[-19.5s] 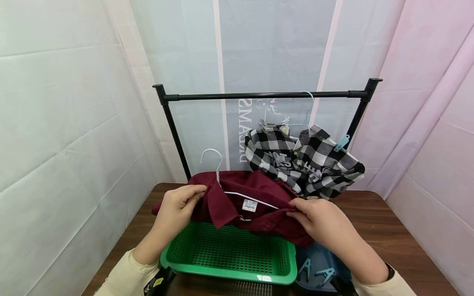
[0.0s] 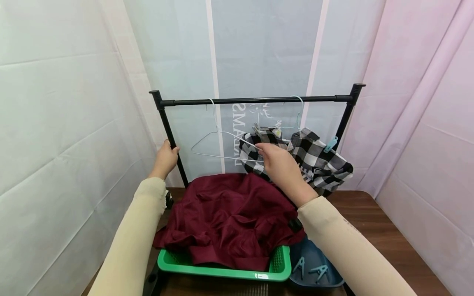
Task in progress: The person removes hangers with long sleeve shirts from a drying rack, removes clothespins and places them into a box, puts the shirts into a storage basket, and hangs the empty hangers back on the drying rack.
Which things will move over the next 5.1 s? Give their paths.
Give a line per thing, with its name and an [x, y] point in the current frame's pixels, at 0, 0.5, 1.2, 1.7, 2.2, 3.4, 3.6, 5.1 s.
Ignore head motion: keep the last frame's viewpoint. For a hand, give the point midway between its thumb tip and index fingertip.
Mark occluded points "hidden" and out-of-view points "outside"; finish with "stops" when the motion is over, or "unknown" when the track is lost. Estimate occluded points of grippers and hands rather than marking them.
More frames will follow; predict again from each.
left hand: [177, 148] [177, 149] [178, 150] [178, 150] [178, 151] [176, 150] [175, 155] [172, 222]
right hand: [262, 148] [264, 153] [272, 166] [288, 185] [299, 203] [308, 209] [308, 208] [304, 211]

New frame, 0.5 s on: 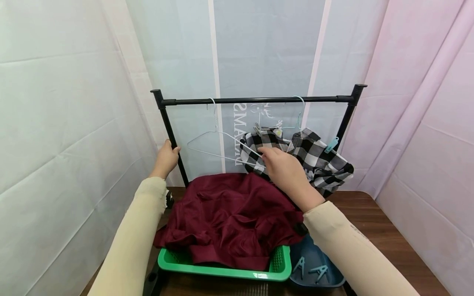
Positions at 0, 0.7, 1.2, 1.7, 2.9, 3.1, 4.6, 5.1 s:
left hand: [178, 148] [179, 149] [179, 149] [179, 150] [177, 149] [176, 155] [172, 221] [171, 226]
right hand: [265, 153] [273, 166] [288, 185] [300, 204] [309, 209] [308, 208] [305, 211] [296, 216]

